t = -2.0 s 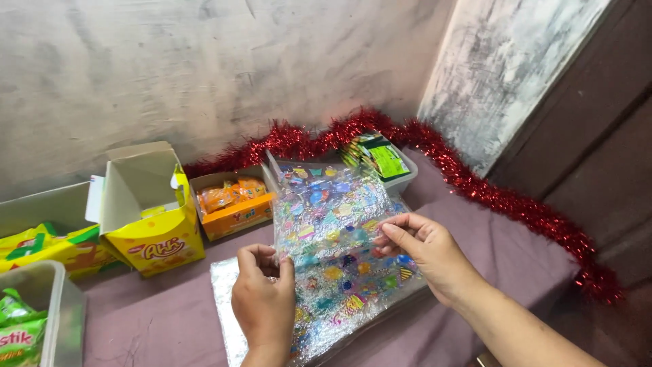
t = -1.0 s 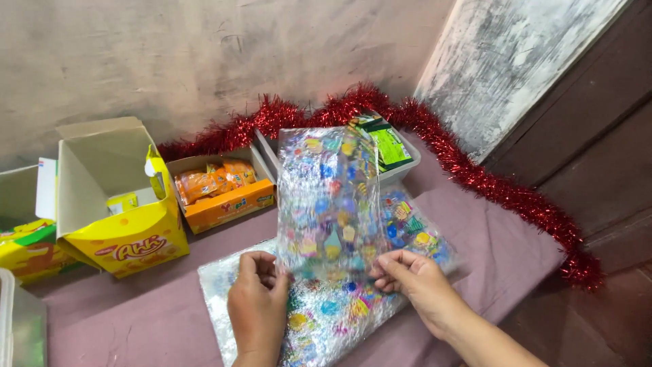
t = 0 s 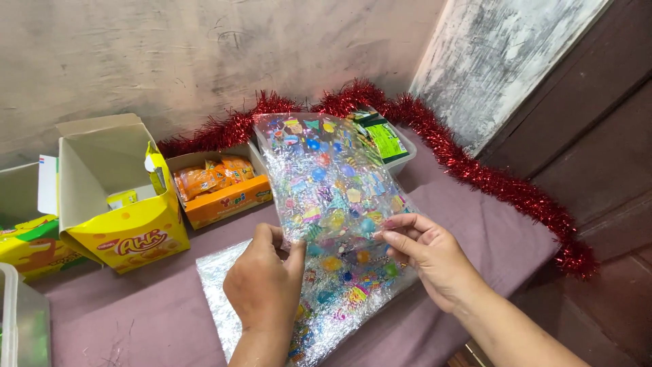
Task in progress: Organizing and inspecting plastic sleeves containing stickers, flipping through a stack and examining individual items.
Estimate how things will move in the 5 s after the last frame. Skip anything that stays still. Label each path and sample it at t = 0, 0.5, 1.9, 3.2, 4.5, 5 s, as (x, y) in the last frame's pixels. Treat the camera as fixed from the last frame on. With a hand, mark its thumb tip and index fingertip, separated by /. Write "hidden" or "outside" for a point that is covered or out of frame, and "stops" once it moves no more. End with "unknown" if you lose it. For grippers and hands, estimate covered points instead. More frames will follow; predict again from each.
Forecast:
clear plastic sleeve with colorful party print: (328, 181) (334, 184) (327, 200) (285, 232) (280, 217) (283, 215)
left hand: (297, 241)/(283, 248) (280, 246)/(283, 255) (271, 240)/(271, 235) (252, 307)/(216, 294) (261, 292)/(239, 264) (256, 293)/(234, 271)
right hand: (386, 235)/(387, 225) (392, 227)/(392, 228) (391, 227)/(388, 223) (349, 262)/(355, 192) (355, 228)/(333, 209) (366, 211)/(348, 183)

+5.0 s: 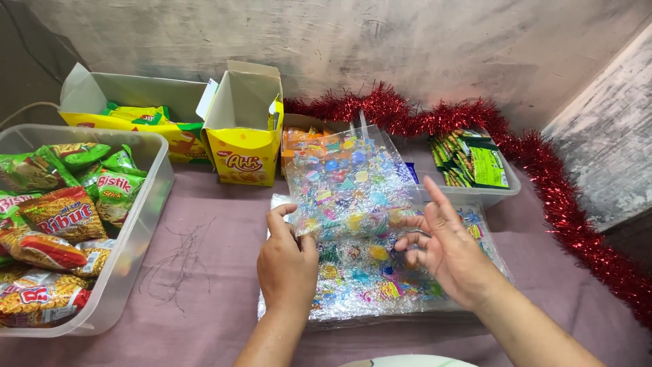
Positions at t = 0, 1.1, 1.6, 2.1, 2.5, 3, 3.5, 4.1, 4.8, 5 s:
left hand: (301, 237)/(293, 211) (304, 229)/(299, 227) (309, 224)/(300, 219) (293, 223)/(290, 215) (285, 225)/(288, 226) (292, 217)/(290, 221) (296, 218)/(295, 228) (297, 215)/(289, 217) (296, 215)/(288, 205) (292, 215)/(286, 210)
right hand: (428, 210)/(422, 183) (405, 227)/(403, 223) (413, 226)/(415, 226) (407, 228)/(405, 213) (403, 226)/(404, 225) (398, 225)/(398, 219) (405, 225)/(406, 222) (409, 221)/(407, 222) (417, 201)/(406, 198) (408, 217)/(405, 207)

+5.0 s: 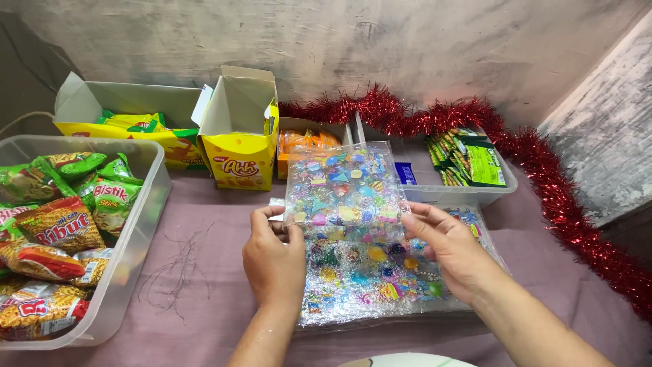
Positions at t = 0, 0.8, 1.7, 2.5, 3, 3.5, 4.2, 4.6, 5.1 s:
clear plastic sleeve with colorful party print: (343, 188) (354, 190) (357, 185) (363, 186) (366, 176) (392, 179) (372, 188) (380, 184) (344, 179)
left hand: (289, 220)/(283, 214) (300, 221)/(299, 233) (299, 225)/(298, 220) (320, 231)/(322, 226) (335, 226)/(309, 210) (358, 234)/(329, 215) (338, 235)/(320, 215) (351, 238)/(332, 223) (339, 190)/(336, 179)
right hand: (405, 219)/(402, 208) (405, 230)/(402, 227) (412, 220)/(410, 218) (418, 224)/(414, 227) (426, 214)/(426, 213) (405, 213)/(398, 230) (487, 205)/(464, 200) (434, 199)/(426, 180) (375, 246)/(363, 212)

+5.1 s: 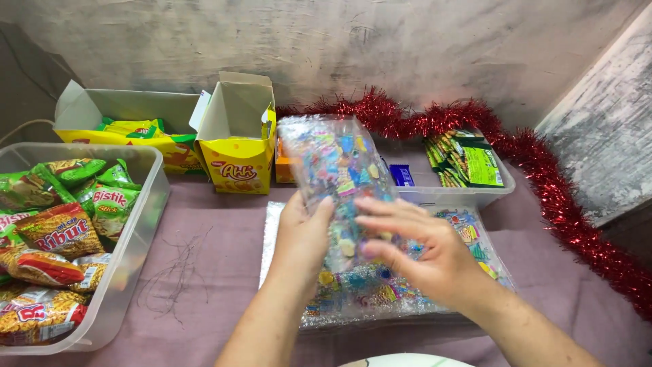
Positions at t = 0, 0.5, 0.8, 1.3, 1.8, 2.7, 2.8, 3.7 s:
clear plastic sleeve with colorful party print: (338, 181) (366, 187) (377, 179) (377, 179) (366, 189) (369, 190) (369, 191) (363, 185)
left hand: (333, 192)/(331, 181) (325, 211)/(323, 225) (329, 228)/(330, 235) (329, 229)/(323, 235) (338, 215)/(312, 211) (350, 209)/(327, 210) (351, 208)/(327, 211) (355, 213)/(332, 211)
right hand: (369, 247)/(357, 214) (415, 219)/(412, 212) (424, 213)/(423, 211) (422, 212)/(418, 206) (376, 242)/(376, 203) (376, 225)/(372, 214) (381, 223)/(374, 216) (375, 228)/(366, 223)

